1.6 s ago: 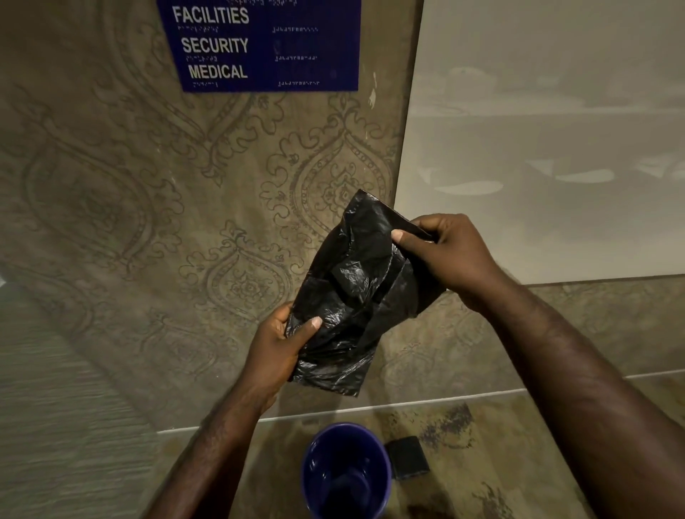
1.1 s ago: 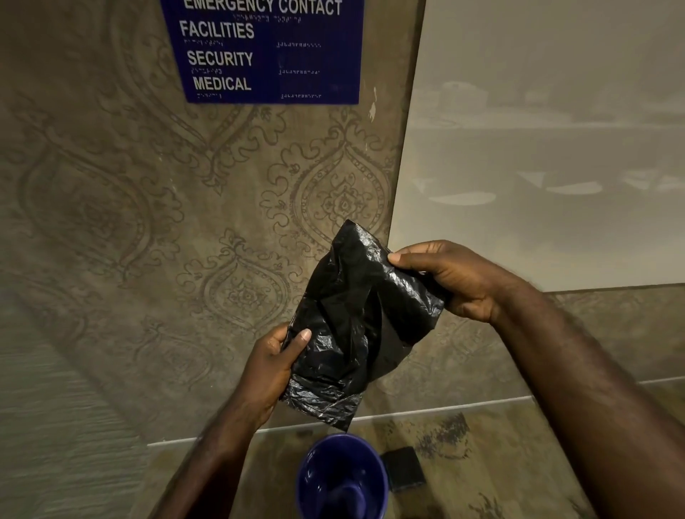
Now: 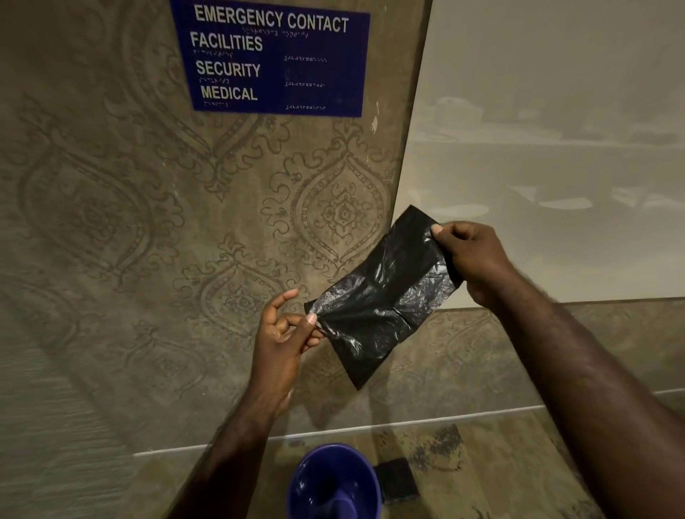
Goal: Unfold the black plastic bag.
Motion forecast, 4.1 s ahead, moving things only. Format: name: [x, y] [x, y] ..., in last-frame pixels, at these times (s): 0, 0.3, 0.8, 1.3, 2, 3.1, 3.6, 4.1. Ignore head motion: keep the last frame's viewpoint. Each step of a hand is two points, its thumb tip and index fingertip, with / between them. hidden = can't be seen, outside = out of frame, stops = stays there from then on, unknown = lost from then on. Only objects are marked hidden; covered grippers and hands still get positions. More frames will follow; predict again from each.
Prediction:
black plastic bag: [385, 294] [394, 309] [369, 361] [359, 364] [377, 361] [379, 367] [376, 371] [376, 361]
left hand: [312, 317]/[298, 290] [319, 306]/[325, 292] [358, 281]/[356, 272] [341, 284]/[340, 275] [342, 291]/[346, 285] [318, 331]/[349, 320] [316, 325]/[324, 299] [283, 330]/[293, 308]
right hand: [436, 225]/[427, 243] [437, 250]/[432, 266] [383, 310]/[389, 291] [373, 337]/[382, 297] [400, 288]/[393, 288] [393, 328]/[390, 312] [423, 335]/[430, 334] [459, 323]/[455, 316]

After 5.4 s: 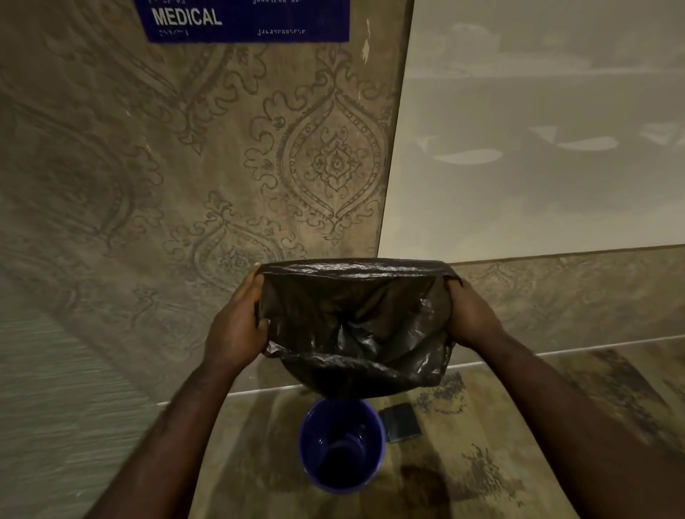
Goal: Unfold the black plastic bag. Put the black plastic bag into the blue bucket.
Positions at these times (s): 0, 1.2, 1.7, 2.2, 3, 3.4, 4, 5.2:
black plastic bag: [355, 326] [356, 400] [356, 449] [348, 447] [344, 437] [342, 434] [337, 425] [342, 440]
left hand: [267, 318]/[269, 267] [298, 396]/[283, 368] [312, 416]/[308, 395] [305, 429]/[298, 404] [307, 428]/[312, 417] [302, 428]/[301, 420] [295, 420]/[297, 413] [307, 478]/[296, 465]
right hand: [426, 313]/[433, 281] [421, 398]/[412, 355] [378, 419]/[375, 418] [378, 423]/[377, 416] [384, 423]/[382, 409] [371, 409]/[370, 402] [365, 389]/[359, 387] [380, 454]/[390, 442]

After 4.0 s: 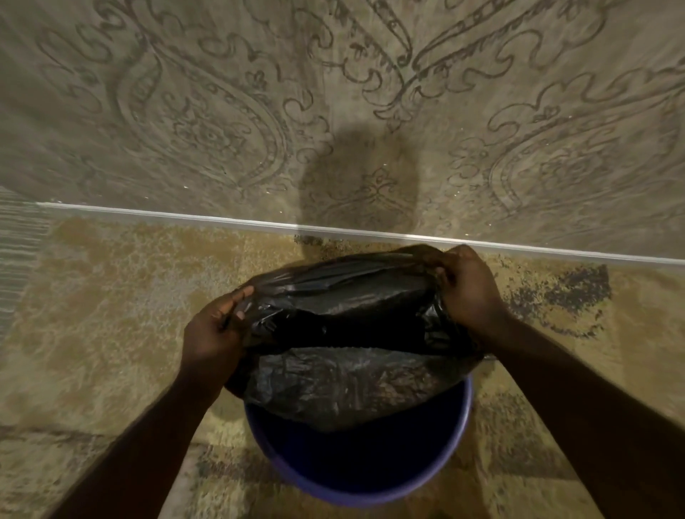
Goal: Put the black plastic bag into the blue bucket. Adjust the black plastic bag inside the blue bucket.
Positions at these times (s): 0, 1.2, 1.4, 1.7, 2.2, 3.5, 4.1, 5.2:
black plastic bag: [353, 337] [360, 376] [358, 377] [357, 384] [353, 377] [352, 380] [358, 368] [359, 371]
left hand: [247, 303]/[255, 288] [253, 446]/[233, 408] [258, 463]/[240, 431] [275, 479]/[261, 456] [277, 487]/[273, 475] [225, 388]/[252, 384] [251, 373]/[262, 364] [327, 333]/[338, 311]
right hand: [441, 267]/[425, 259] [454, 435]/[483, 409] [454, 465]/[460, 460] [449, 483]/[448, 485] [444, 484]/[448, 473] [475, 398]/[468, 394] [458, 382]/[444, 379] [396, 357]/[394, 327]

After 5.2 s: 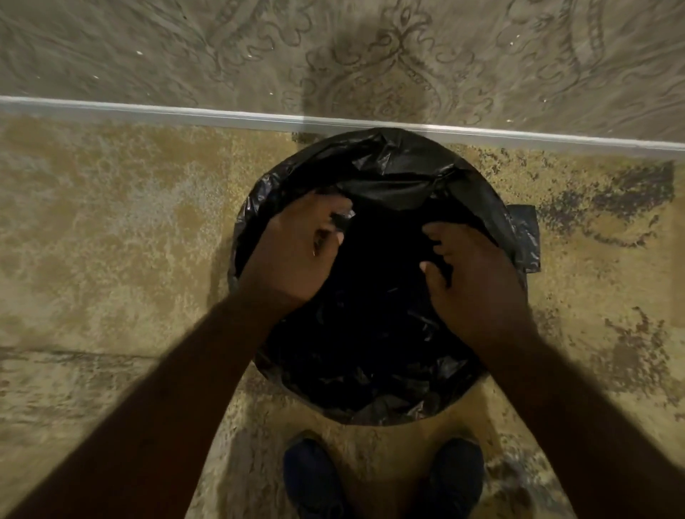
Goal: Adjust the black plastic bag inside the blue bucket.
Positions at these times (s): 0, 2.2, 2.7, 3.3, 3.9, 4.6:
left hand: [337, 231]/[350, 204] [354, 258]/[352, 255] [356, 260]/[354, 249] [348, 298]/[348, 287] [362, 199]/[364, 161] [316, 174]/[334, 105]
right hand: [425, 259]/[423, 222] [365, 275]/[362, 262] [382, 293]/[375, 256] [369, 253]/[357, 235] [410, 194]/[421, 165] [439, 191]/[461, 125]

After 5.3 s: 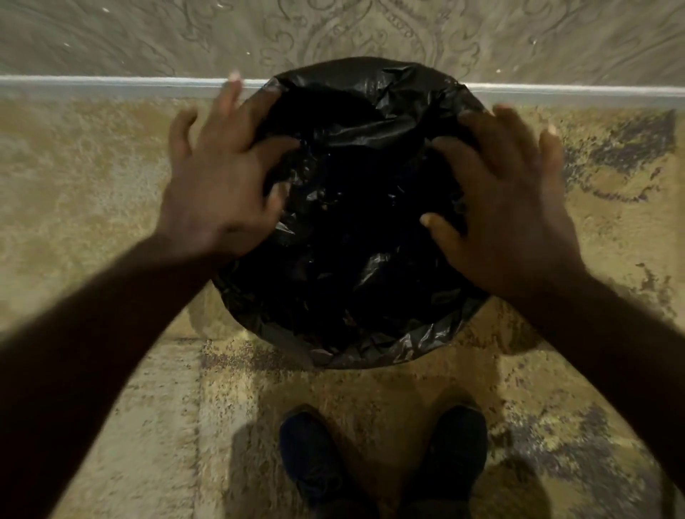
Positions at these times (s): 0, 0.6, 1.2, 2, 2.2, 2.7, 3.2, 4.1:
black plastic bag: [359, 217] [356, 217] [406, 215] hidden hidden hidden hidden outside
blue bucket: [359, 217] [356, 218] [405, 216] hidden hidden hidden hidden outside
left hand: [288, 187]/[294, 135] [228, 185]/[218, 205] [192, 177]/[201, 224] unknown
right hand: [427, 218]/[449, 138] [500, 202]/[488, 249] [579, 219]/[608, 241] unknown

